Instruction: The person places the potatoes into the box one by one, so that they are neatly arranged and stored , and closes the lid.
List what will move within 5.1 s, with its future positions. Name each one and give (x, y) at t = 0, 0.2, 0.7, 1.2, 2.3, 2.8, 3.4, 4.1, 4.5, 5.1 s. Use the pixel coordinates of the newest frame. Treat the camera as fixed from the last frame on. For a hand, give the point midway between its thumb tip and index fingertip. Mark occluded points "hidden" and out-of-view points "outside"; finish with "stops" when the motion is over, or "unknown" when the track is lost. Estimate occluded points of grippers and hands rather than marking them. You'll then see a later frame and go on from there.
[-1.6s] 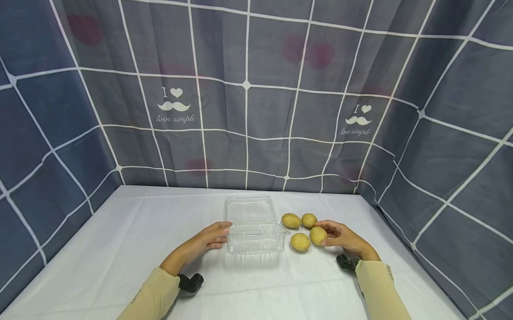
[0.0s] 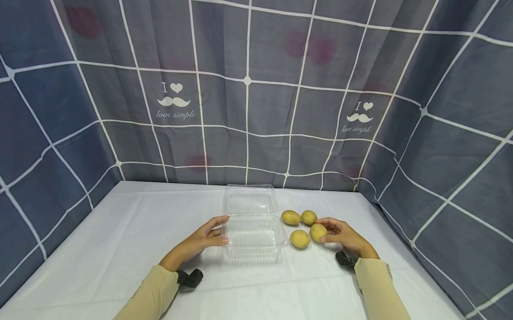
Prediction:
round yellow potato: (319, 233) (319, 232) (319, 231) (319, 229) (310, 225) (304, 225) (298, 224) (287, 227) (280, 229) (276, 228)
right hand: (319, 234) (319, 233) (320, 231) (319, 229) (310, 226) (303, 226) (297, 226) (285, 228) (278, 230) (274, 230)

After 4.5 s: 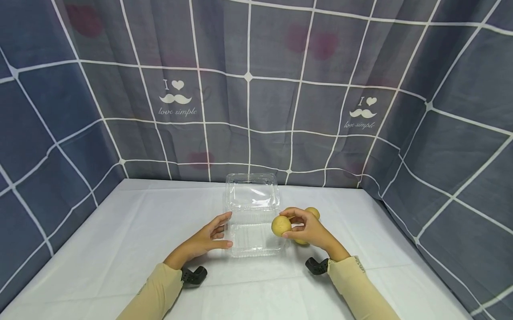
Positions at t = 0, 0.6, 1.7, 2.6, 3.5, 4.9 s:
round yellow potato: (281, 226) (277, 225) (257, 228) (246, 234) (241, 239) (241, 241)
right hand: (280, 227) (275, 227) (255, 230) (244, 236) (239, 242) (240, 238)

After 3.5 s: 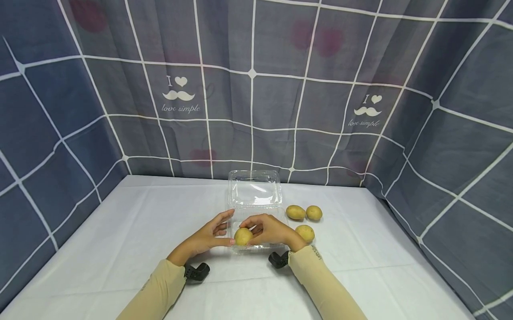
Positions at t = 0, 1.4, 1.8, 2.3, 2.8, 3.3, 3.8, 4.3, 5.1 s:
right hand: (242, 240) (243, 235) (247, 233) (253, 230) (265, 224) (277, 222) (290, 217) (297, 215) (298, 225)

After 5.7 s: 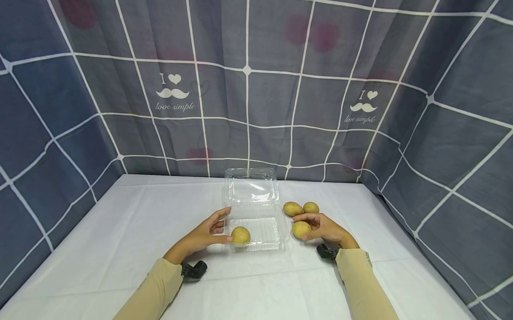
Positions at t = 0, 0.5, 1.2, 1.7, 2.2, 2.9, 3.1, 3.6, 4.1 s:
oval yellow potato: (301, 230) (302, 230) (300, 224) (299, 219) (294, 214) (283, 215) (281, 215) (271, 217) (264, 214)
right hand: (297, 232) (298, 232) (296, 227) (295, 222) (289, 216) (280, 218) (277, 218) (268, 218) (260, 216)

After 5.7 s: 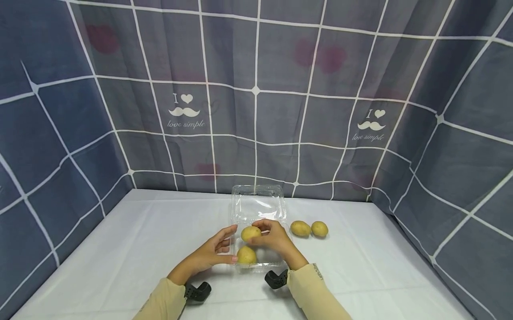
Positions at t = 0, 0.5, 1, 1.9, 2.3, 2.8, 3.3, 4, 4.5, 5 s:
right hand: (248, 237) (245, 238) (242, 239) (244, 239) (246, 238) (252, 237) (259, 235) (273, 228) (283, 223) (290, 220)

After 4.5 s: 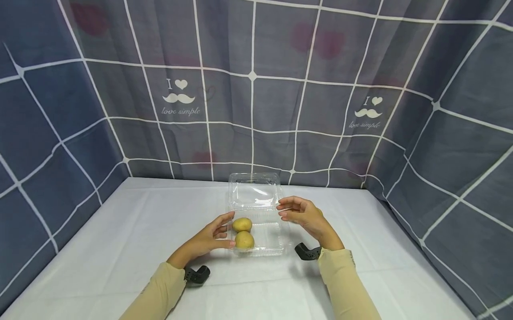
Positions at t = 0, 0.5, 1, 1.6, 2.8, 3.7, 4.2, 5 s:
right hand: (279, 211) (286, 208) (293, 205) (311, 201) (316, 211) (315, 215) (316, 214) (315, 208)

